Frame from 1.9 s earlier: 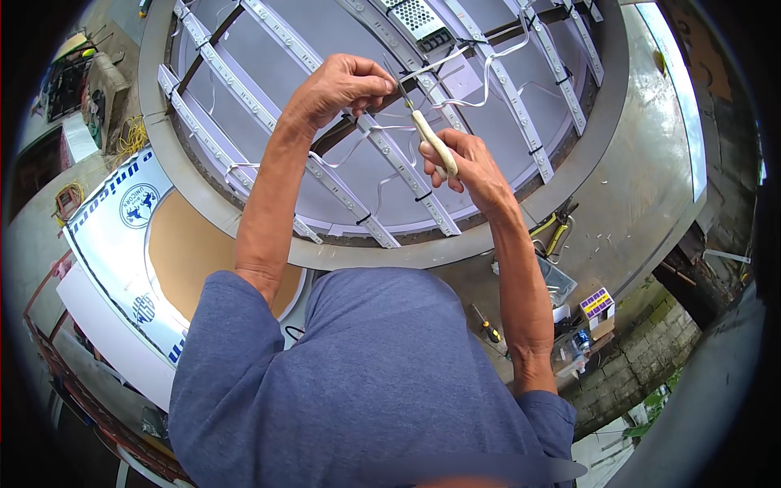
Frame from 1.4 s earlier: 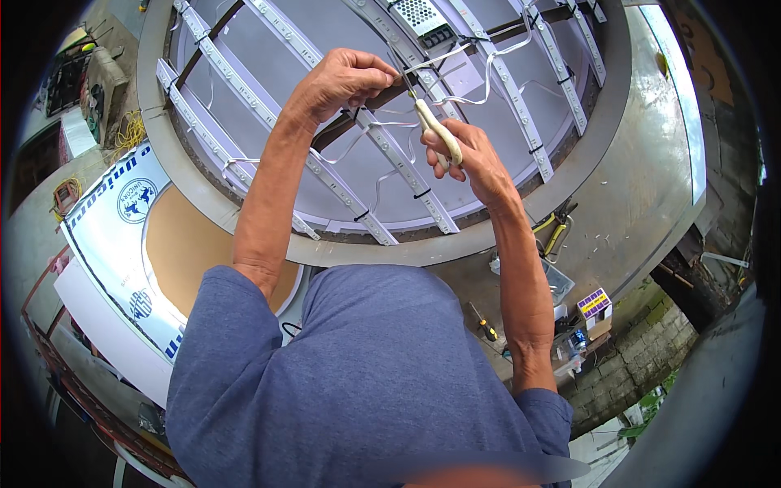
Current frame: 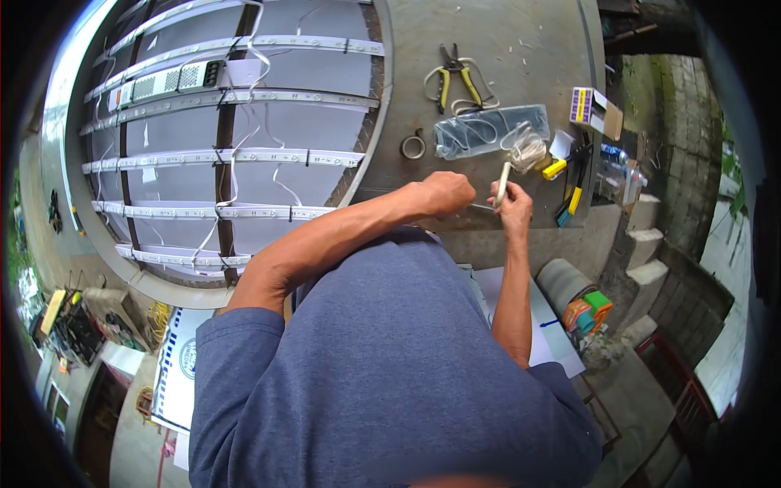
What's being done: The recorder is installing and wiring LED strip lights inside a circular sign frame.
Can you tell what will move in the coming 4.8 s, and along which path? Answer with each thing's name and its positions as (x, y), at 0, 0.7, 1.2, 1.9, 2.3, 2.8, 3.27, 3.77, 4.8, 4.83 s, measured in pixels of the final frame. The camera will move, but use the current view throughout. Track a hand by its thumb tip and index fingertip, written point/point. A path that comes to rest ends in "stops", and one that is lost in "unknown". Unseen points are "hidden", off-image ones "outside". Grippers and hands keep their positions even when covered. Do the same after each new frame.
cream-handled scissors: (503, 183) (461, 186) (448, 164) (411, 181) stops
white electrical wire: (259, 63) (259, 63) (259, 75) (212, 71) (215, 56) (251, 51) stops
left hand: (444, 208)/(450, 206) (573, 151)/(588, 96) (254, 102)/(260, 96) (190, 75)/(184, 73) (202, 55)/(198, 52) (238, 38)/(237, 36) (237, 39)/(237, 35) (238, 39)/(237, 35) (238, 48)/(233, 45) (238, 48)/(234, 45)
right hand: (492, 183)/(493, 183) (461, 198)/(466, 185) (467, 169)/(471, 167) (209, 49)/(203, 40) (211, 56)/(211, 49) (246, 43)/(247, 37) (242, 37)/(241, 32) (241, 35)/(242, 32) (238, 44)/(238, 42) (239, 44)/(239, 42)

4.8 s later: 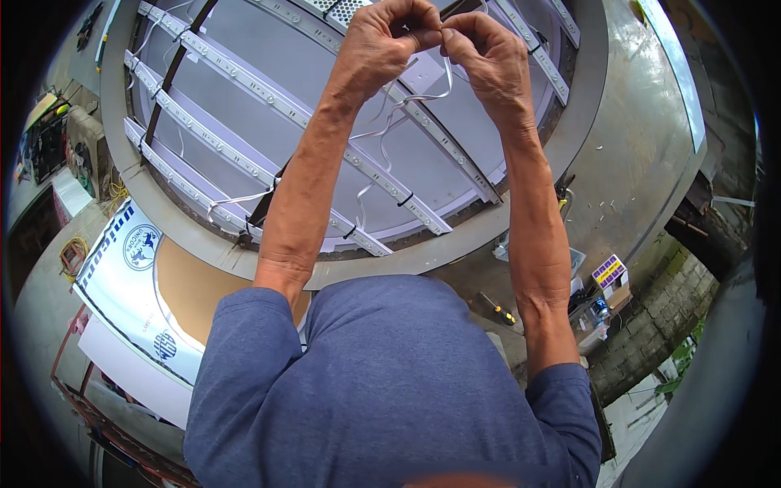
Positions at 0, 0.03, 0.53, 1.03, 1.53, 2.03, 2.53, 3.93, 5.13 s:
yellow-handled wire stripper: (563, 195) (563, 195) (563, 195) (563, 195) (563, 195) (563, 195) (563, 195) (570, 214) (489, 92)
white electrical wire: (447, 63) (446, 63) (446, 58) (447, 69) (448, 48) (449, 62) (447, 61) (453, 58) (453, 67)
left hand: (437, 37)/(437, 30) (438, 38)/(438, 31) (452, 34)/(455, 27) (440, 25)/(437, 19) (415, 14)/(409, 12) (454, 43)/(455, 36) (443, 45)/(444, 42) (460, 37)/(460, 34) (465, 46)/(463, 40)
right hand: (443, 35)/(441, 29) (444, 35)/(441, 30) (460, 33)/(451, 33) (445, 25)/(443, 30) (452, 40)/(446, 44) (474, 43)/(468, 43) (453, 45)/(456, 42) (567, 228)/(558, 221) (505, 111)/(474, 125)

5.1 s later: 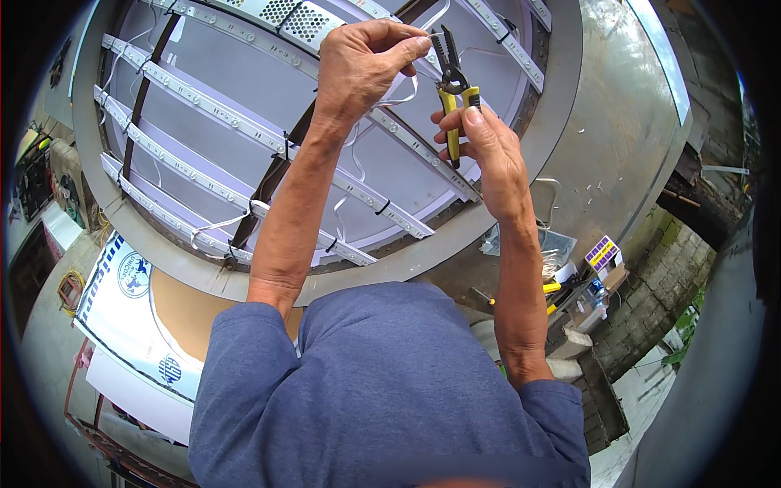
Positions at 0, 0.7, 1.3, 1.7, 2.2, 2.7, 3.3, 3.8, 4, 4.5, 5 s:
yellow-handled wire stripper: (455, 91) (452, 86) (451, 85) (451, 86) (448, 75) (438, 71) (438, 77) (560, 139) (583, 165) (556, 171) (556, 171)
white electrical wire: (416, 67) (416, 74) (415, 71) (415, 70) (409, 57) (407, 49) (408, 47) (407, 55) (410, 58) (410, 69) (413, 78)
left hand: (427, 44)/(425, 38) (425, 49)/(425, 42) (425, 44)/(424, 37) (423, 42)/(422, 35) (416, 27)/(419, 22) (403, 24)/(407, 19) (395, 27)/(406, 20) (407, 38)/(412, 28) (409, 44)/(416, 32) (416, 53)/(413, 51) (421, 59)/(419, 53)
right hand: (474, 109)/(444, 126) (459, 109)/(452, 128) (452, 107)/(453, 125) (441, 111)/(455, 120) (447, 100)/(451, 117) (459, 90)/(438, 122) (482, 90)/(451, 121) (548, 154)/(541, 150) (568, 166)/(570, 173) (494, 104)/(509, 69) (430, 72)/(435, 75)

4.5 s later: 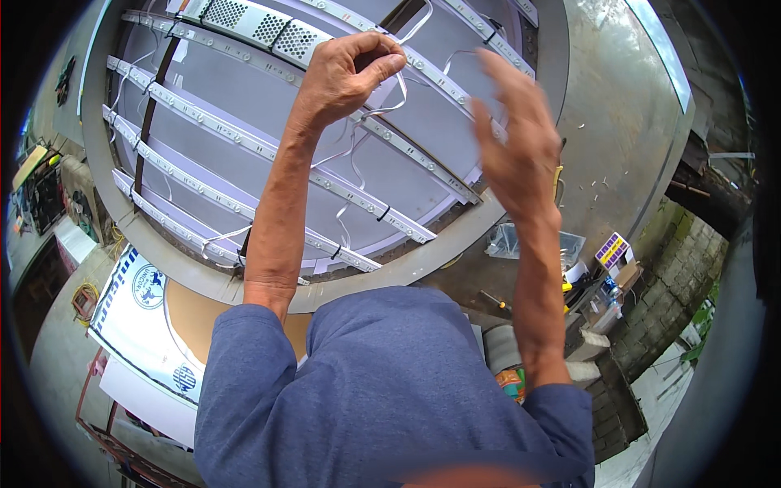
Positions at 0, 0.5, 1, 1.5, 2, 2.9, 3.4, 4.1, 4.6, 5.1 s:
yellow-handled wire stripper: (559, 173) (559, 173) (559, 173) (559, 173) (559, 173) (556, 175) (595, 139) (452, 35) (428, 99) (418, 97)
white electrical wire: (400, 77) (404, 86) (394, 54) (400, 71) (401, 80) (404, 79) (404, 88) stops
left hand: (405, 62)/(402, 59) (409, 67)/(408, 61) (377, 27)/(377, 26) (400, 50)/(401, 42) (394, 66)/(401, 58) (415, 54)/(414, 40) (418, 68)/(417, 59) (420, 72)/(420, 63) (406, 51)/(403, 47) (413, 53)/(410, 51)
right hand: (483, 104)/(494, 69) (419, 79)/(425, 82) (447, 100)/(447, 117) (599, 174)/(594, 176) (569, 181)/(571, 180) (534, 186)/(554, 185) (549, 133)/(546, 119) (442, 58)/(435, 61) (458, 114)/(440, 138) (448, 111)/(437, 132)

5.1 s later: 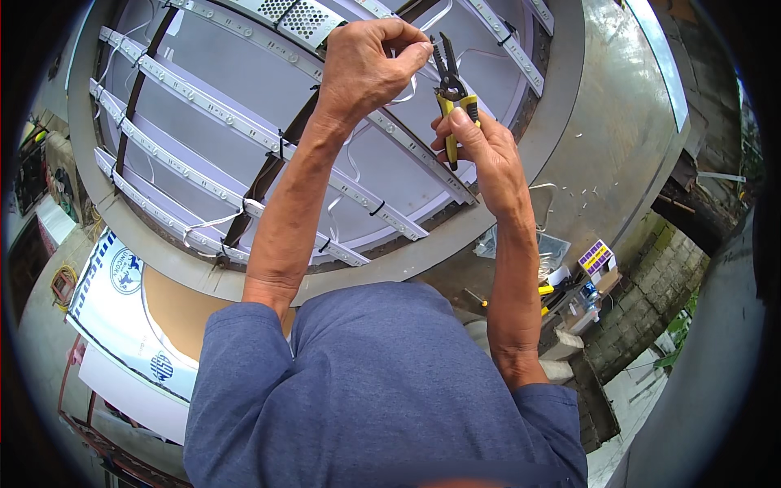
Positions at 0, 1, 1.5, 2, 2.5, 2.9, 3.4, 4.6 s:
yellow-handled wire stripper: (454, 98) (453, 98) (457, 98) (442, 85) (445, 86) (462, 107) (607, 146) (560, 174)
white electrical wire: (414, 78) (414, 77) (414, 74) (411, 59) (411, 59) (417, 79) (413, 73) (424, 77)
left hand: (426, 46)/(422, 43) (420, 52)/(417, 43) (424, 47)/(418, 40) (415, 33)/(420, 29) (419, 34)/(423, 32) (434, 56)/(434, 50) (419, 51)/(421, 43) (414, 66)/(437, 68)
right hand: (458, 109)/(441, 129) (442, 115)/(453, 130) (443, 111)/(459, 124) (448, 96)/(444, 132) (455, 96)/(436, 134) (469, 121)/(451, 149) (596, 156)/(574, 141) (446, 79)/(437, 94)

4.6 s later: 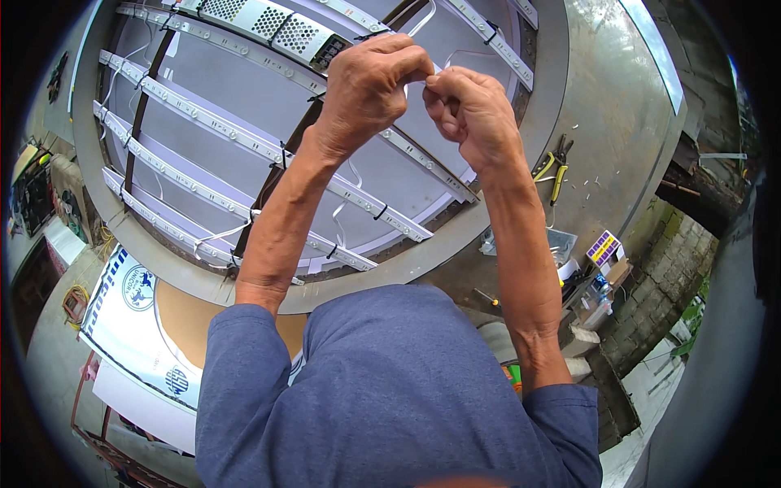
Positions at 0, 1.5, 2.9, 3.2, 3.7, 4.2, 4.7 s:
left hand: (403, 73)/(425, 72) (406, 64)/(404, 57) (407, 62)/(405, 56) (407, 61)/(405, 56) (412, 74)/(411, 63) (412, 71)/(412, 61) (417, 78)/(415, 67)
right hand: (433, 82)/(426, 98) (434, 77)/(433, 56) (426, 79)/(437, 66) (425, 78)/(430, 70) (432, 73)/(437, 70) (427, 76)/(430, 63) (433, 78)/(431, 75)

